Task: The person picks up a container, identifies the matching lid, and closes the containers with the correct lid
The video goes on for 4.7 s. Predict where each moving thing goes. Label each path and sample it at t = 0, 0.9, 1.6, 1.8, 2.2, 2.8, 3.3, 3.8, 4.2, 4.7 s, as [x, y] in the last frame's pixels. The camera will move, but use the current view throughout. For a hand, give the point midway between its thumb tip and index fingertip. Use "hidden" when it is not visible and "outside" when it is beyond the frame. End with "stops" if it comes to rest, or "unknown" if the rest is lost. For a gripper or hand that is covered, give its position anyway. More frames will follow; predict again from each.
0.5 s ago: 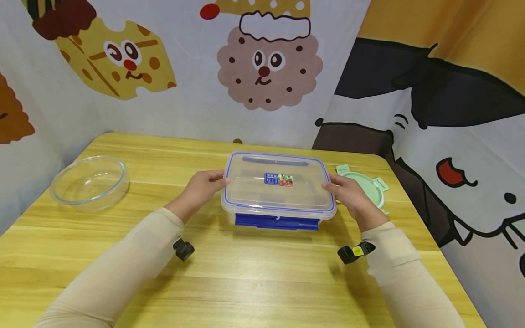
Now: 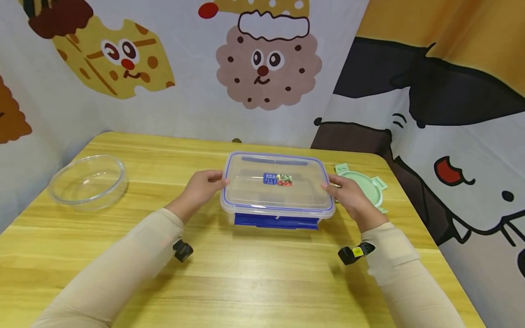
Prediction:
left hand: [226, 177] [228, 186] [243, 206] [246, 210] [249, 214] [249, 217] [248, 217] [247, 217] [248, 216] [250, 214]
right hand: [324, 178] [331, 190] [330, 201] [326, 207] [319, 215] [311, 220] [311, 221] [311, 221] stops

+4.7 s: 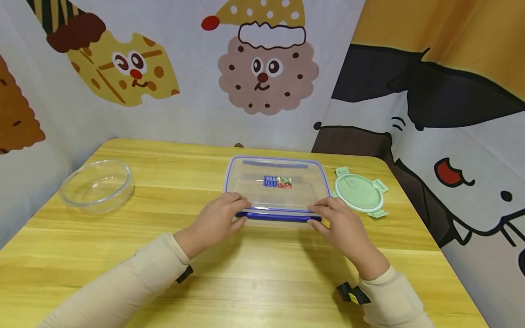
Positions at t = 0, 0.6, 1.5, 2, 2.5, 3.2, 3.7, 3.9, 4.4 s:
left hand: [250, 214] [250, 211] [235, 196] [227, 187] [228, 189] [226, 183] [225, 176] [224, 173] [223, 168]
right hand: [311, 217] [311, 215] [331, 183] [332, 177] [325, 177] [323, 179] [323, 182] [323, 183] [321, 187]

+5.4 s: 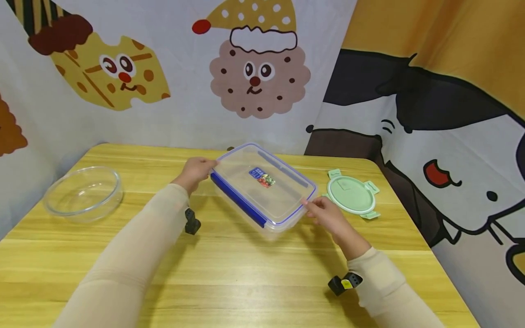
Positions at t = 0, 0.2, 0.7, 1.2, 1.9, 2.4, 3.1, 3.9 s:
left hand: [216, 163] [216, 162] [207, 164] [210, 180] [227, 197] [229, 196] [231, 189] [234, 179]
right hand: [308, 204] [306, 207] [319, 200] [324, 183] [309, 177] [303, 182] [303, 193] [303, 203]

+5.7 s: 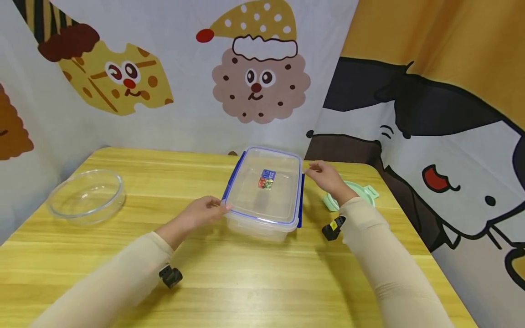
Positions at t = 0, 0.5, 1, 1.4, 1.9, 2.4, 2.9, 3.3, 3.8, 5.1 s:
left hand: [227, 207] [229, 211] [229, 211] [227, 204] [221, 195] [217, 186] [215, 180] [214, 191] [219, 200] [222, 181]
right hand: [310, 167] [304, 161] [301, 161] [305, 163] [306, 170] [309, 183] [315, 184] [315, 179] [313, 178] [313, 189]

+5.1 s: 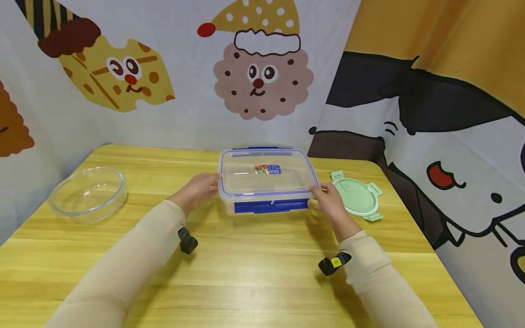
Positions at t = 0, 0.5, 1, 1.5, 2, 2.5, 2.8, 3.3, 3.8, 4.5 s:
left hand: [223, 178] [222, 171] [219, 170] [221, 175] [231, 189] [240, 199] [239, 198] [236, 197] [236, 196] [239, 193]
right hand: [316, 186] [315, 188] [315, 188] [316, 190] [310, 194] [304, 200] [304, 202] [305, 202] [304, 201] [303, 197]

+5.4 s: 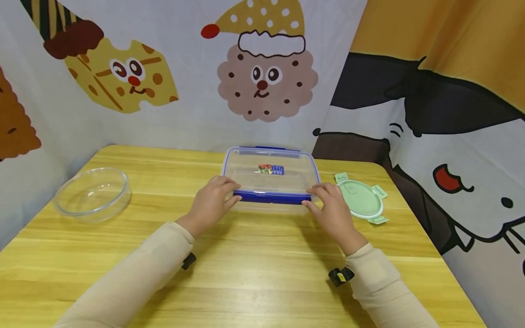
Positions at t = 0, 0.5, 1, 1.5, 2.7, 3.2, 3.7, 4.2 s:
clear rectangular container with blue-latched lid: [272, 179] [271, 179] [272, 179] [272, 179] [276, 172] [277, 169] stops
left hand: [241, 193] [229, 178] [223, 180] [224, 182] [233, 175] [233, 172] stops
right hand: [307, 197] [320, 185] [323, 187] [321, 192] [323, 182] [323, 179] stops

